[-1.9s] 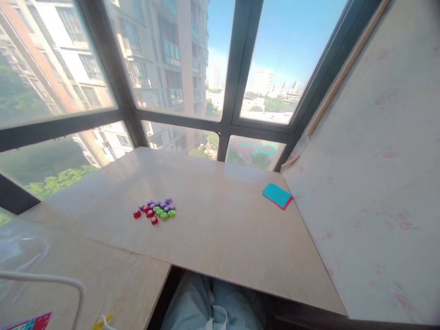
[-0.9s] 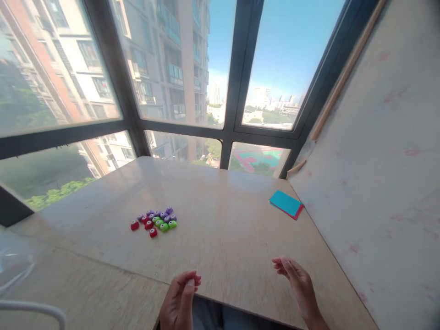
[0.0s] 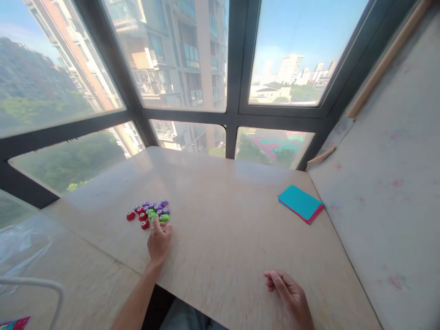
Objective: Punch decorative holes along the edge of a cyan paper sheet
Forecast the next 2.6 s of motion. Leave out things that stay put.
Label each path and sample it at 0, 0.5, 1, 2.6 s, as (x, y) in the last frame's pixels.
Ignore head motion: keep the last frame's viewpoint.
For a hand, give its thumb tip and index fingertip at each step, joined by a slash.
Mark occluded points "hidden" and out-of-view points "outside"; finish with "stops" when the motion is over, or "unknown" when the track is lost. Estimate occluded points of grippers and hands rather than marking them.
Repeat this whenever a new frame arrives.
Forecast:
green craft punch: (164, 218) (164, 218) (169, 217) (179, 223)
left hand: (167, 224)/(160, 215) (167, 224)/(162, 216) (166, 225)/(165, 219) (177, 228)/(177, 222)
right hand: (274, 274)/(266, 276) (273, 277)/(263, 279) (266, 274)/(262, 274) (287, 216)/(293, 216)

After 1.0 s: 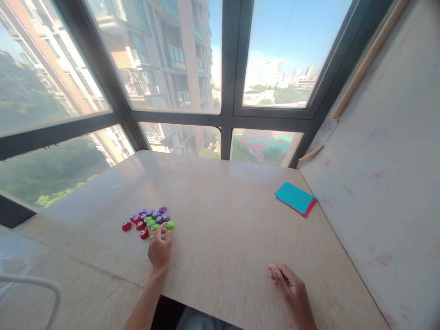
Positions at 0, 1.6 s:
green craft punch: (170, 225) (181, 230)
left hand: (167, 233)/(165, 227) (180, 235)/(179, 229)
right hand: (274, 271)/(268, 272) (285, 213)/(290, 212)

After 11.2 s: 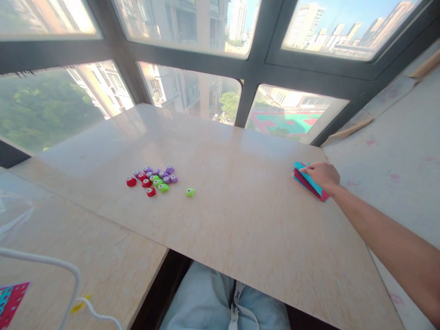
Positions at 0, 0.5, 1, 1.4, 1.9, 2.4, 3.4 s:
cyan paper sheet: (309, 177) (303, 178) (282, 189) (260, 220) (274, 193) (277, 193) (271, 219)
red paper sheet: (308, 185) (297, 183) (303, 178) stops
right hand: (301, 171)/(305, 174) (313, 168)/(311, 169) (288, 200)/(283, 200) (258, 246)/(249, 242) (291, 218)/(287, 206) (282, 229)/(273, 220) (296, 231)/(298, 225)

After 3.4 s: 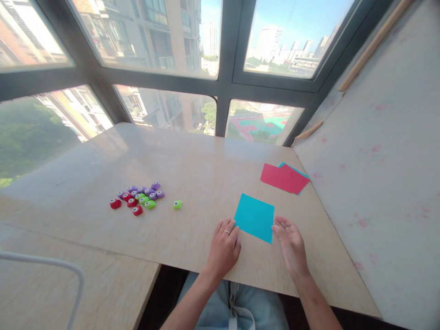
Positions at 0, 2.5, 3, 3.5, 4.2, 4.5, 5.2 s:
green craft punch: (177, 205) (177, 205) (177, 205) (177, 205) (180, 206) (181, 206) (202, 218)
left hand: (237, 237)/(240, 228) (231, 237)/(235, 231) (222, 252)/(229, 252) (236, 255)/(239, 252) (181, 210)/(181, 199) (185, 207)/(182, 199) (197, 211)/(205, 211)

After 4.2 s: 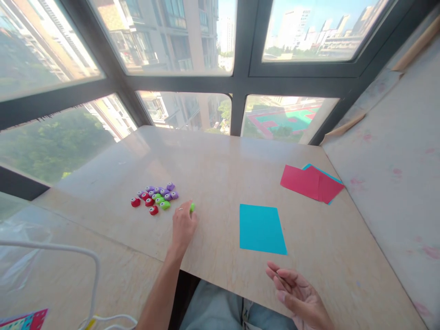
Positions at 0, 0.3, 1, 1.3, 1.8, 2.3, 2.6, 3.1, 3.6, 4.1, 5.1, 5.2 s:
green craft punch: (192, 208) (193, 208) (213, 225) (228, 226) (236, 225) (235, 225) (228, 225) (230, 224) (231, 221) (232, 225) (224, 227) (224, 227)
left hand: (193, 212)/(193, 202) (197, 210)/(194, 201) (208, 216)/(216, 216) (225, 217)/(231, 219) (234, 214)/(238, 217) (234, 214)/(237, 219) (226, 213)/(232, 215) (226, 217)/(229, 215) (228, 219)/(229, 218) (232, 225)/(231, 221) (224, 230)/(226, 223) (225, 232)/(225, 222)
right hand: (281, 289)/(280, 275) (278, 277)/(274, 265) (274, 256)/(273, 238) (276, 249)/(279, 232) (284, 237)/(283, 229) (274, 226)/(274, 234) (275, 228)/(272, 230) (282, 233)/(277, 232) (281, 230)/(277, 228) (275, 227)/(272, 225) (269, 229)/(270, 219) (268, 229)/(269, 219)

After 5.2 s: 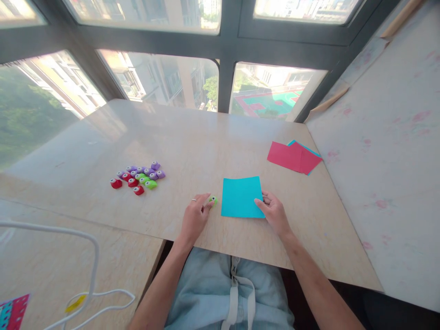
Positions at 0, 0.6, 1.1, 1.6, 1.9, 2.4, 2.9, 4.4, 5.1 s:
cyan paper sheet: (243, 197) (239, 190) (239, 186) (239, 186) (238, 187) (239, 187) (238, 188) (234, 187) (233, 185)
right hand: (255, 199)/(256, 191) (251, 192)/(250, 185) (251, 189)/(251, 183) (251, 191)/(252, 184) (250, 191)/(251, 184) (250, 192)/(252, 185) (250, 192)/(251, 185) (244, 190)/(246, 184) (243, 188)/(246, 182)

